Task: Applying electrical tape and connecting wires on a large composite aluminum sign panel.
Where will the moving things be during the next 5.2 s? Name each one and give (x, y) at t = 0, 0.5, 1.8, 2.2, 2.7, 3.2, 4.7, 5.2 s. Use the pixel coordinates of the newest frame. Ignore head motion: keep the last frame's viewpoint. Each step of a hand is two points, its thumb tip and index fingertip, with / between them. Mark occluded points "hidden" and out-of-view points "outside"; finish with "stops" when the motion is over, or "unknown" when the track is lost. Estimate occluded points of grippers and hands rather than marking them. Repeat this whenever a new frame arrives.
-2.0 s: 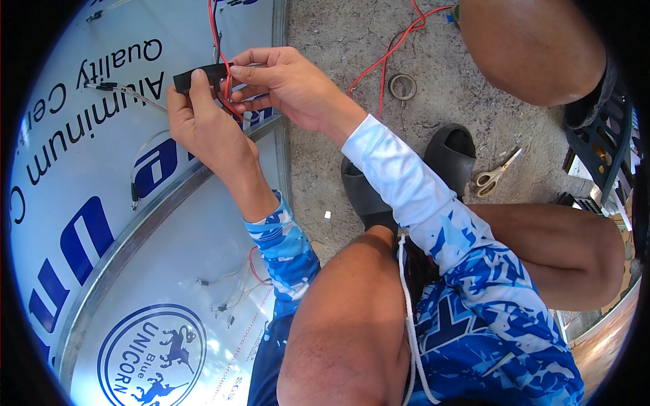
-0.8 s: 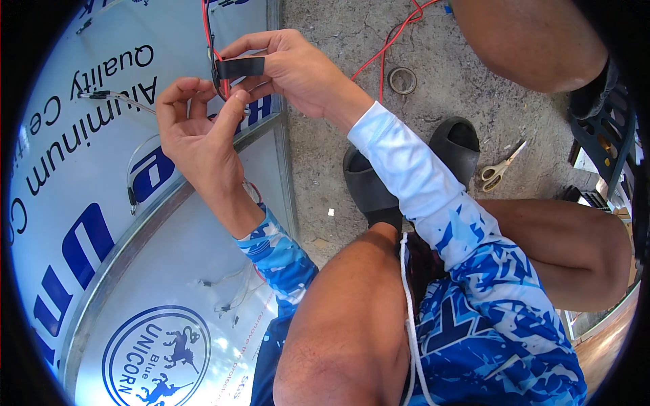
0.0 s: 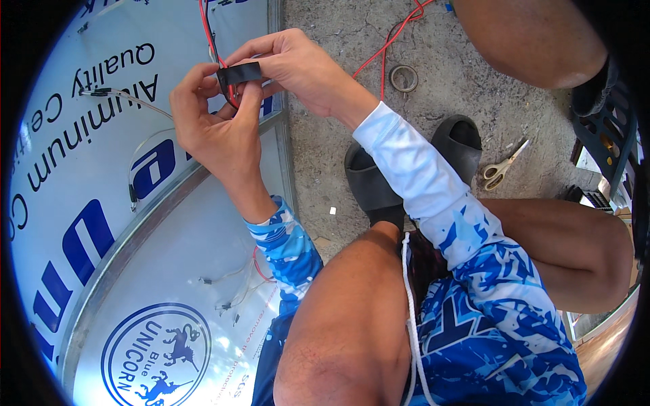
black electrical tape strip: (240, 73) (221, 70) (202, 69) (207, 66) (212, 61) (217, 63) (207, 61) (201, 59)
red and black wire harness: (229, 91) (215, 64) (227, 80) (230, 76) (236, 72) (237, 74) (229, 73) (220, 75)
left hand: (256, 78)/(220, 66) (223, 80)/(213, 79) (176, 87)/(175, 85) (179, 83)/(180, 82) (194, 72)/(191, 70) (198, 72)/(194, 71) (183, 83)/(177, 77) (191, 75)/(186, 76)
right hand: (238, 67)/(224, 68) (228, 66)/(221, 68) (243, 54)/(231, 63) (251, 51)/(241, 58) (254, 54)/(244, 58) (254, 56)/(244, 62) (251, 53)/(238, 48) (232, 53)/(215, 57)

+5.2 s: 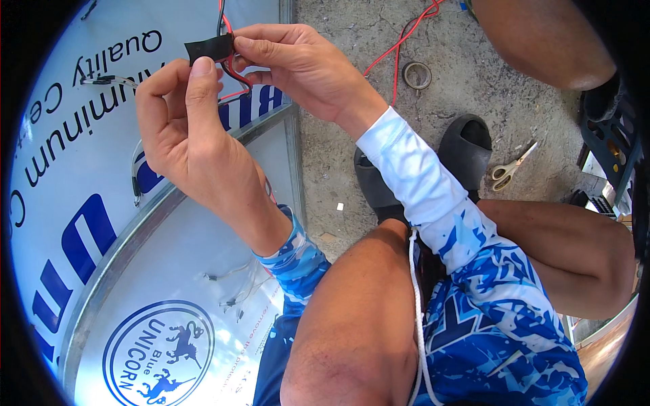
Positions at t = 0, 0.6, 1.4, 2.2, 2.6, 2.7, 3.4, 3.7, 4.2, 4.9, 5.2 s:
black electrical tape strip: (209, 48) (237, 31) (243, 35) (222, 36) (217, 40) (220, 38) (218, 39) (213, 43) (214, 44) (278, 23) (291, 24)
red and black wire harness: (230, 65) (251, 49) (259, 60) (249, 54) (249, 62) (250, 54) (244, 56) (238, 59) (245, 55) (250, 53) (242, 44)
left hand: (199, 64)/(192, 65) (255, 52)/(211, 53) (245, 57)/(250, 53) (221, 40)/(223, 43) (231, 45)/(229, 50) (235, 44)/(233, 47) (215, 45)/(222, 51) (209, 48)/(218, 52) (219, 47)/(226, 53) (282, 46)/(245, 31) (256, 49)/(230, 39)
right hand: (243, 42)/(223, 47) (267, 29)/(250, 30) (271, 33)/(252, 35) (253, 29)/(242, 30) (235, 29)/(228, 31) (236, 28)/(230, 32) (241, 32)/(235, 43) (241, 33)/(234, 40) (238, 27)/(233, 32) (238, 29)/(252, 43) (252, 20)/(264, 35)

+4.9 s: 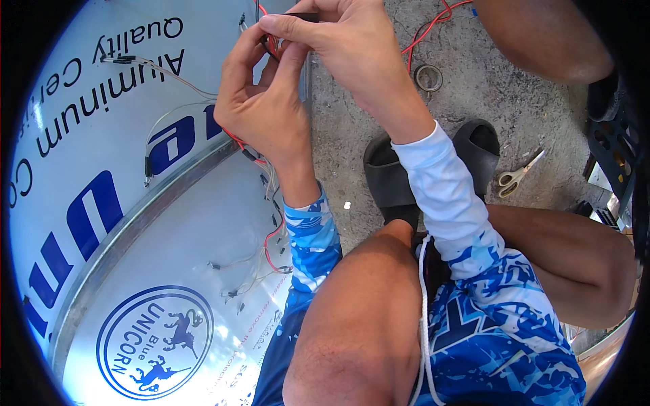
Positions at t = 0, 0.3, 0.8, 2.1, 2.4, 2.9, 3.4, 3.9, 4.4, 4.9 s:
black electrical tape strip: (300, 17) (312, 19) (306, 21) (318, 22) (312, 25) (311, 40) (295, 24) (283, 27) (284, 25) (286, 21)
red and black wire harness: (270, 44) (263, 35) (268, 33) (283, 30) (278, 36) (280, 45) (274, 34) (278, 34) (287, 42) (293, 39)
left hand: (302, 39)/(266, 23) (276, 41)/(252, 30) (278, 38)/(232, 33) (293, 34)/(274, 17) (283, 40)/(265, 36) (283, 48)/(263, 64) (277, 41)/(249, 61) (287, 34)/(256, 54) (268, 43)/(266, 35) (275, 27)/(274, 21)
right hand: (261, 19)/(273, 34) (275, 12)/(285, 28) (269, 21)/(282, 19) (312, 16)/(316, 21) (307, 24)/(320, 30) (304, 36)/(320, 48) (290, 21)/(291, 36) (298, 22)/(295, 36) (300, 21)/(287, 26) (309, 19)/(293, 23)

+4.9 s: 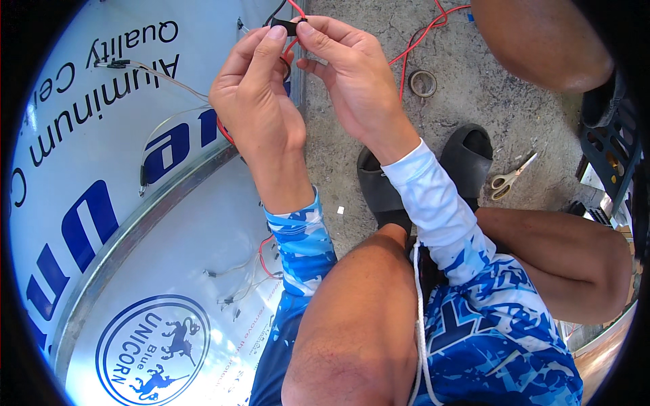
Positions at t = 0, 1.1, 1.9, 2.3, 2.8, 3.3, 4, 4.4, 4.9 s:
black electrical tape strip: (284, 26) (265, 43) (275, 38) (278, 21) stops
red and black wire harness: (290, 45) (276, 58) (275, 26) (273, 16) (274, 18) (274, 34) (274, 23) stops
left hand: (273, 32)/(272, 26) (256, 48)/(252, 50) (274, 48)/(270, 47) (304, 47)/(296, 32) (311, 54)/(300, 32) (287, 43)/(276, 34) (286, 39)/(278, 36) (287, 40)/(284, 33) (284, 39)/(277, 34)
right hand: (307, 24)/(291, 28) (281, 33)/(263, 39) (283, 25)/(269, 35) (298, 14)/(279, 25) (292, 14)/(283, 21) (281, 20)/(276, 26) (289, 16)/(277, 12) (299, 9)/(312, 8) (291, 13)/(276, 24)

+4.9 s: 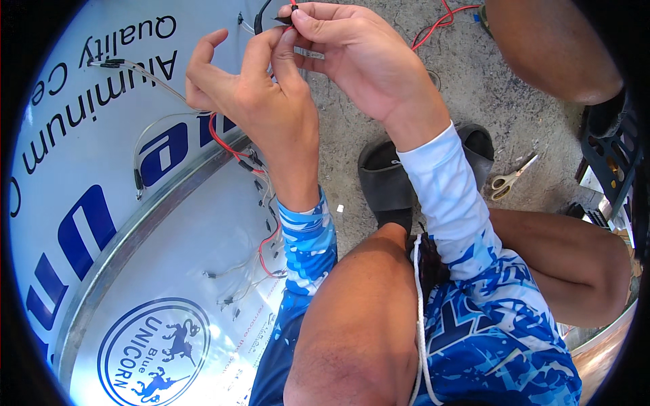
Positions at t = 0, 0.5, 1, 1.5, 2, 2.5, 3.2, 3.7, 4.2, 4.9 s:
black electrical tape strip: (285, 19) (273, 14) (263, 20) (257, 31) (276, 27) (295, 24) (280, 28) (280, 26) (280, 24) (274, 22)
red and black wire harness: (284, 18) (275, 25) (263, 23) (253, 29) (275, 12) (285, 30) (273, 32) (265, 31) (269, 30) (273, 31)
left hand: (289, 35)/(281, 29) (280, 24)/(274, 23) (267, 34)/(254, 29) (264, 49)/(258, 46) (283, 40)/(272, 28) (294, 35)/(246, 57) (271, 43)/(237, 67) (279, 34)/(237, 60) (285, 34)/(242, 52) (284, 46)/(251, 48)
right hand: (297, 8)/(281, 19) (292, 2)/(269, 7) (283, 6)/(262, 11) (261, 18)/(247, 28) (278, 9)/(272, 26) (307, 16)/(300, 26) (286, 26)/(271, 29) (291, 4)/(282, 24) (287, 3)/(273, 19) (283, 4)/(284, 10)

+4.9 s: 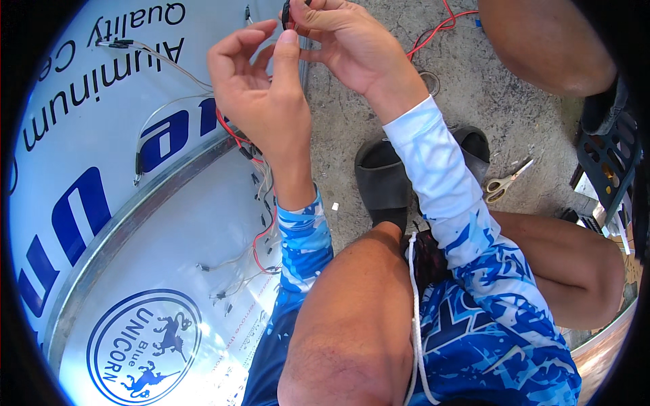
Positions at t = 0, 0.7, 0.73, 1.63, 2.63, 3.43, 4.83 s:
black electrical tape strip: (287, 13) (294, 1) (291, 3) (307, 1) stops
red and black wire harness: (287, 20) (301, 22) (298, 20) (311, 18) stops
roll of black electrical tape: (428, 84) (428, 84) (428, 84) (431, 88) (502, 172) (535, 157) (542, 154)
left hand: (296, 37)/(263, 37) (422, 137)/(418, 119) (424, 138)/(420, 119) (416, 110)/(424, 87) (465, 177)/(436, 100) (476, 181)/(510, 60) (491, 205)/(511, 131)
right hand: outside/(297, 4) outside/(294, 7) outside/(294, 5) (433, 88)/(442, 85) (519, 177)/(515, 144) (530, 177)/(554, 144) (562, 151)/(554, 101)

